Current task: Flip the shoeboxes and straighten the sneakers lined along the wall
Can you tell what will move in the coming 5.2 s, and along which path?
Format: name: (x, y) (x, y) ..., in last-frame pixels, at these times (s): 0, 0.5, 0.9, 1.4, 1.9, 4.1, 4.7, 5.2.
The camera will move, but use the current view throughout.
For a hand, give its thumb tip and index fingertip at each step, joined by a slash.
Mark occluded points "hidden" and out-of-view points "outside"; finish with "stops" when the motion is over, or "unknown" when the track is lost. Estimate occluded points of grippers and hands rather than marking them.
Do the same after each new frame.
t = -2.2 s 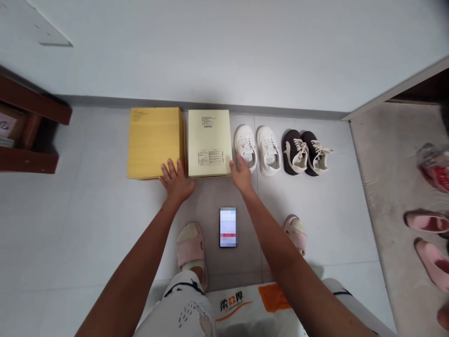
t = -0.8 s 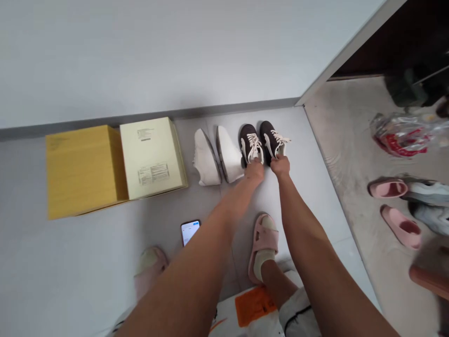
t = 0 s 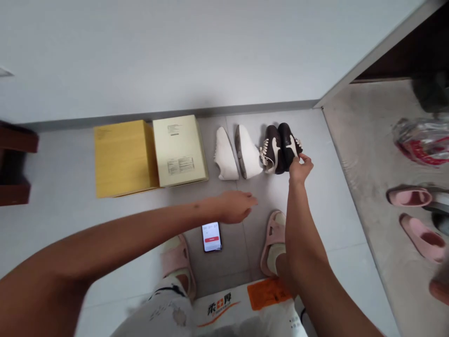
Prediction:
yellow shoebox: (125, 158) (125, 158) (125, 158) (125, 158) (125, 158) (124, 156) (103, 156) (111, 160)
cream shoebox: (179, 151) (179, 151) (180, 150) (191, 149) (190, 149) (183, 152) stops
left hand: (249, 212)/(258, 209) (119, 226)/(124, 220) (103, 205)/(108, 198) unknown
right hand: (298, 159)/(299, 156) (191, 193)/(189, 185) (168, 190)/(170, 170) (177, 186)/(183, 168) (179, 187)/(185, 169) (141, 168)/(152, 157) (107, 177)/(132, 162) unknown

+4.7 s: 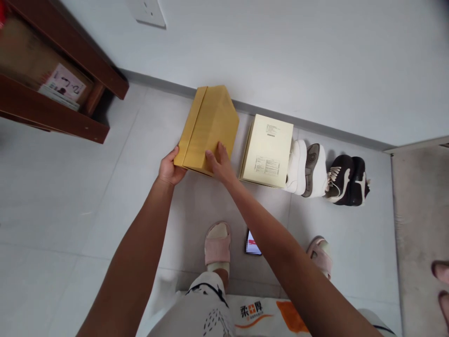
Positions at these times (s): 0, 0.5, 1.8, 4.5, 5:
cream shoebox: (267, 151) (267, 151) (267, 151) (261, 137) (268, 142)
left hand: (179, 146)/(189, 142) (178, 152)/(186, 147) (183, 149)/(180, 143) (259, 161)/(249, 151) (246, 162)/(246, 166)

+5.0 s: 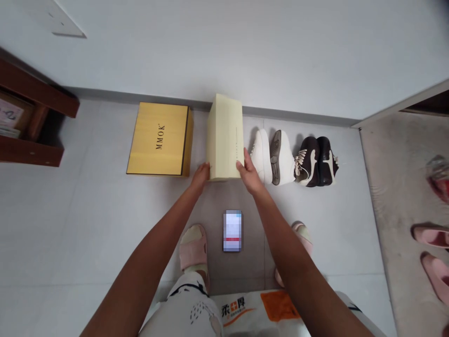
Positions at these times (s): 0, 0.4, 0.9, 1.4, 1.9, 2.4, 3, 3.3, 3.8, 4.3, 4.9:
cream shoebox: (225, 138) (223, 140) (222, 144) stops
white sneaker: (261, 156) (261, 156) (261, 156) (261, 156) (260, 154) (258, 151) (257, 148) (255, 145) (255, 149) stops
white sneaker: (282, 157) (282, 157) (282, 157) (282, 157) (281, 156) (286, 154) (278, 149) stops
black sneaker with white laces: (307, 161) (307, 161) (307, 161) (307, 161) (307, 161) (307, 161) (307, 161) (307, 161) (307, 158) (303, 157) (305, 148)
black sneaker with white laces: (326, 161) (326, 161) (326, 161) (326, 161) (326, 161) (326, 161) (326, 161) (326, 161) (326, 161) (322, 159) (324, 150)
left hand: (208, 161)/(211, 165) (204, 162)/(204, 160) (204, 166)/(200, 158) (205, 165)/(196, 155) (262, 179)/(254, 170) unknown

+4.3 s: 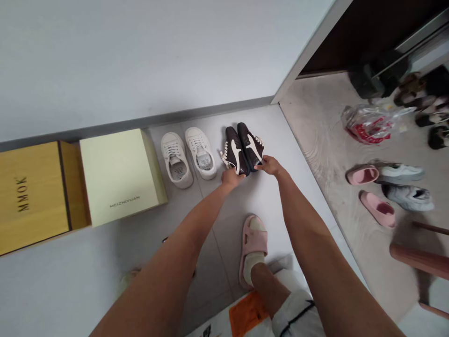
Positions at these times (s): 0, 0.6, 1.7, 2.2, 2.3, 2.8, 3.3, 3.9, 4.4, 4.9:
yellow shoebox: (35, 195) (35, 195) (35, 195) (35, 195) (35, 195) (28, 195) (9, 212) (29, 202) stops
cream shoebox: (121, 176) (121, 176) (121, 176) (121, 176) (121, 176) (121, 176) (121, 176) (124, 177) (100, 173) (124, 178)
black sneaker with white laces: (234, 151) (230, 141) (231, 150) stops
black sneaker with white laces: (250, 146) (248, 137) (249, 144) stops
left hand: (244, 178)/(238, 175) (241, 163)/(242, 160) (179, 227)/(184, 228) (21, 281)/(29, 281) outside/(10, 261) outside (51, 254)/(5, 256) (99, 232)/(97, 221) (115, 218)/(79, 206) (119, 211)/(103, 201)
right hand: (254, 166)/(257, 165) (253, 159)/(252, 154) (242, 170)/(243, 166) (123, 237)/(131, 226) (74, 251)/(86, 235) (53, 232)/(79, 210) (8, 241)/(41, 230) (141, 198)/(157, 186) (133, 194)/(139, 192) (127, 196)/(148, 173)

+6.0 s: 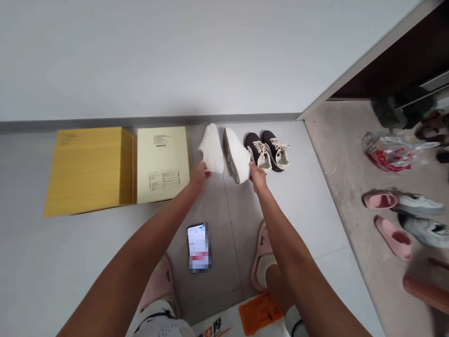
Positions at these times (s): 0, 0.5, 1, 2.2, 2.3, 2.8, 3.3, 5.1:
white sneaker: (212, 149) (212, 154) (211, 161) stops
black sneaker with white laces: (275, 151) (275, 151) (275, 151) (275, 151) (275, 151) (279, 152) (272, 149) (239, 159)
left hand: (206, 170)/(210, 168) (220, 179)/(213, 163) (231, 196)/(230, 185) (179, 230)/(185, 223) (172, 233)/(178, 227) (166, 237)/(173, 231) (161, 236)/(167, 231) (61, 190)/(77, 192)
right hand: (250, 163)/(250, 172) (257, 171)/(258, 167) (270, 167)/(271, 170) (255, 173)/(264, 165) (259, 167)/(267, 162) (275, 165)/(286, 161) (275, 162)/(290, 156) (108, 181)/(128, 180)

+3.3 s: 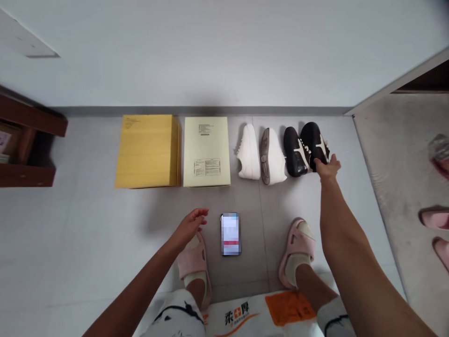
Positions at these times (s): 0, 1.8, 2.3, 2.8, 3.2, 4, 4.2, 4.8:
yellow shoebox: (148, 151) (147, 151) (146, 151) (140, 152) (132, 150) (142, 147) (142, 147) (147, 144)
black sneaker with white laces: (315, 145) (305, 149) stops
left hand: (205, 217)/(208, 214) (125, 166)/(134, 169) (120, 168)/(134, 173) unknown
right hand: (316, 160)/(334, 155) (160, 162)/(173, 164) unknown

